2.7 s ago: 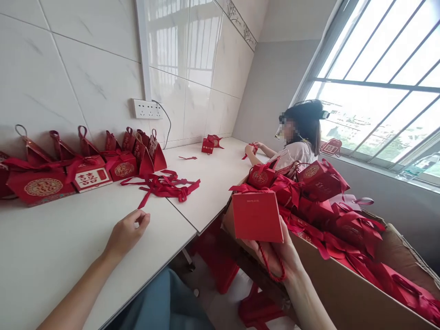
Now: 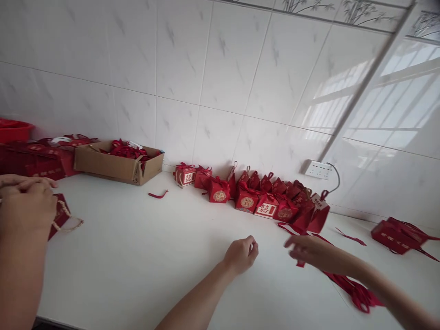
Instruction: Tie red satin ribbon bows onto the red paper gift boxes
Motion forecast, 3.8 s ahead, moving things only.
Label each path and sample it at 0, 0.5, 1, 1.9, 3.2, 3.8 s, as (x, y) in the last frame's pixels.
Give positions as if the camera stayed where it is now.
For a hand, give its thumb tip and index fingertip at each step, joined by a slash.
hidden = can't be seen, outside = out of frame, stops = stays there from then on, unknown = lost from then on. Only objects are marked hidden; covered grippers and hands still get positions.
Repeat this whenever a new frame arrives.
red paper gift box with cord handle: (219, 192) (217, 190) (239, 206) (253, 258) (249, 260) (249, 260)
red satin ribbon: (220, 182) (218, 183) (244, 196) (253, 243) stops
left hand: (255, 247)/(256, 253) (260, 266)/(254, 272) (256, 254)/(257, 257) (250, 239)/(241, 241) (179, 208)/(178, 213) (139, 203)/(136, 204)
right hand: (279, 243)/(276, 244) (212, 190)/(224, 187) (242, 216)/(254, 195) (269, 233)/(269, 242) (298, 239)/(307, 251) (338, 240)/(336, 253)

